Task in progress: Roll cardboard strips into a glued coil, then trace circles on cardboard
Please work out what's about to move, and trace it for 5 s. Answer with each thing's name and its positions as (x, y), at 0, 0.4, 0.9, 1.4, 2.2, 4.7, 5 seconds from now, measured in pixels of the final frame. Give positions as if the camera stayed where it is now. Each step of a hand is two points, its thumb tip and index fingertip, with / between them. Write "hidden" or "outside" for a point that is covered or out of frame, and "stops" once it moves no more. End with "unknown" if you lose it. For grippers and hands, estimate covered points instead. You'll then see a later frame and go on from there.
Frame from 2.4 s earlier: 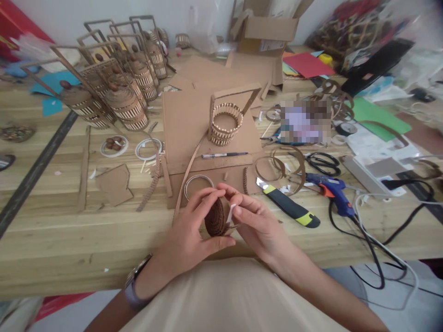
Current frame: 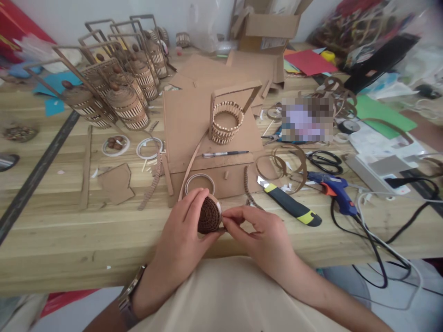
brown cardboard coil: (210, 215) (210, 215) (211, 216) (211, 217) (211, 217) (204, 222) (205, 222)
small piece of white tape: (218, 207) (218, 207) (219, 208) (219, 210) (221, 220) hidden hidden
left hand: (212, 221)/(211, 191) (214, 221)/(211, 191) (213, 221)/(211, 193) (211, 223)/(208, 194) (207, 222)/(209, 194) (214, 226)/(213, 199) (210, 224)/(218, 201)
right hand: (227, 218)/(219, 222) (227, 215)/(219, 222) (227, 217)/(219, 224) (229, 217)/(222, 225) (229, 219)/(224, 226) (281, 183)/(266, 195) (246, 184)/(252, 191)

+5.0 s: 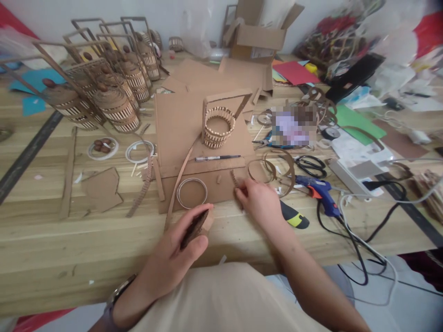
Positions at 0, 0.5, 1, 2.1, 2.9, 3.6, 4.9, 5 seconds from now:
brown cardboard coil: (197, 229) (197, 227) (199, 237) (198, 241) (202, 261) (210, 244) (206, 237) (208, 237)
corrugated cardboard strip: (237, 187) (239, 212) (267, 209) (281, 208) (219, 267) (228, 268) (240, 228) (241, 234)
left hand: (203, 231)/(210, 206) (192, 227)/(206, 207) (203, 239)/(219, 220) (212, 239)/(228, 234) (207, 267)/(210, 204) (218, 282)/(217, 203) (210, 258)/(210, 201) (209, 256)/(211, 201)
right hand: (238, 188)/(244, 195) (244, 212)/(238, 223) (239, 225)/(231, 233) (213, 240)/(206, 225) (222, 286)/(194, 255) (235, 255)/(211, 245) (238, 244)/(238, 200) (245, 230)/(243, 205)

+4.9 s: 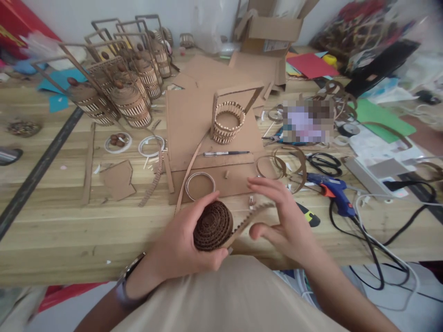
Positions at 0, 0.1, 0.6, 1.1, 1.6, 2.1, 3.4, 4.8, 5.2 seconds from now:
brown cardboard coil: (213, 227) (215, 227) (224, 247) (216, 241) (214, 239) (214, 237) (221, 232) (201, 223) (190, 224)
corrugated cardboard strip: (247, 219) (249, 225) (239, 218) (263, 248) (259, 247) (260, 246) (242, 208) (215, 226) (207, 232)
left hand: (217, 247)/(218, 194) (216, 244)/(219, 193) (225, 255)/(242, 216) (211, 244)/(224, 209) (210, 242)/(223, 207) (208, 243)/(221, 207) (221, 236)/(233, 208) (205, 230)/(210, 207) (195, 234)/(200, 213)
right hand: (246, 234)/(246, 192) (253, 220)/(251, 197) (240, 224)/(238, 213) (341, 198)/(338, 195) (339, 204)/(339, 202) (340, 202)/(339, 198) (231, 225)/(242, 238) (207, 234)/(215, 244) (206, 202)/(202, 198)

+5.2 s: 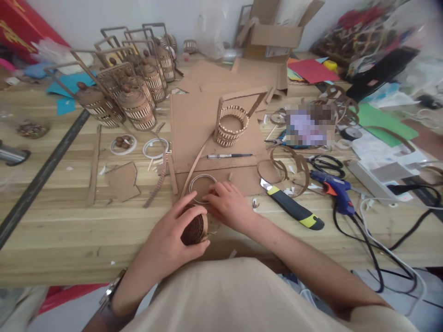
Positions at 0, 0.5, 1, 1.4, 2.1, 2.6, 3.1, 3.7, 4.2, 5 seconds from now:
brown cardboard coil: (195, 226) (206, 232) (207, 223) (213, 224) (226, 232) (216, 216) (220, 220) (222, 221) (222, 222) (222, 225)
corrugated cardboard strip: (211, 234) (222, 245) (224, 229) (230, 231) (244, 245) (234, 222) (238, 231) (240, 235) (239, 236) hidden
thin white tape roll: (203, 188) (209, 190) (204, 185) (206, 185) (214, 191) (213, 187) (216, 197) stops
small piece of white tape: hidden hidden hidden hidden hidden (251, 184) (246, 191) (243, 216) (240, 217) (235, 215)
left hand: (199, 236)/(204, 215) (208, 249)/(220, 222) (211, 238)/(221, 204) (216, 238)/(223, 205) (232, 257)/(236, 220) (223, 230)/(222, 197) (228, 237)/(230, 202) (232, 240)/(234, 201) stops
right hand: (209, 204)/(205, 200) (226, 196)/(218, 189) (235, 200)/(225, 198) (234, 197)/(221, 195) (241, 186)/(237, 189) (241, 221)/(249, 187) (248, 224)/(252, 197) (245, 220)/(245, 221) (240, 220)/(243, 220) (234, 221)/(235, 213)

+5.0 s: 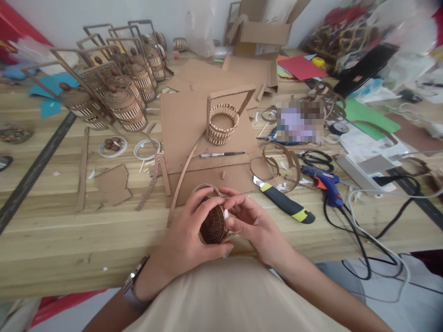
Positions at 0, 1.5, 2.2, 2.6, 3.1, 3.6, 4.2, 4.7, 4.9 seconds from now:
corrugated cardboard strip: hidden (234, 241) (237, 242) (240, 253) (241, 264) (237, 244) (234, 237) stops
small piece of white tape: (226, 214) (232, 229) (231, 228) (235, 231) (231, 231) hidden hidden hidden hidden
left hand: (225, 241)/(225, 202) (228, 242)/(225, 201) (228, 242)/(227, 203) (229, 251)/(233, 210) (220, 248)/(228, 207) (220, 233)/(228, 206) (213, 220)/(223, 204) (210, 220)/(224, 206) (210, 218)/(225, 207)
right hand: (225, 220)/(227, 211) (234, 225)/(237, 231) (228, 226)/(234, 228) (228, 240)/(227, 210) (220, 255)/(218, 218) (228, 215)/(234, 219) (225, 225)/(230, 232) stops

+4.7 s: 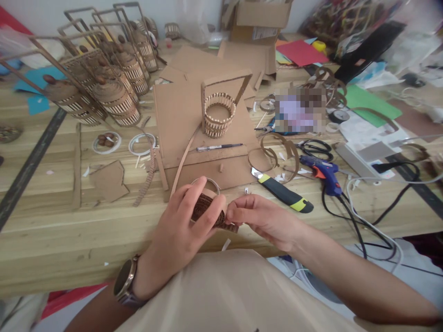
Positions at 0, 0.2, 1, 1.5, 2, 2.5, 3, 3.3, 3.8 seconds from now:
corrugated cardboard strip: (231, 228) (230, 227) (231, 230) (231, 229) (229, 227) (228, 227) (226, 224) (225, 218) (226, 219)
left hand: (208, 212)/(221, 199) (208, 211)/(222, 199) (210, 213)/(223, 201) (213, 215)/(219, 196) (216, 217)/(220, 194) (215, 217)/(220, 195) (213, 216)/(218, 191) (210, 213)/(211, 187) (213, 215)/(212, 188)
right hand: (223, 216)/(231, 225) (224, 217)/(229, 224) (226, 220)/(230, 227) (226, 218)/(232, 226) (234, 206)/(232, 214) (234, 204)/(233, 214) (237, 206)/(236, 217) (251, 202)/(250, 212) (247, 198)/(241, 200)

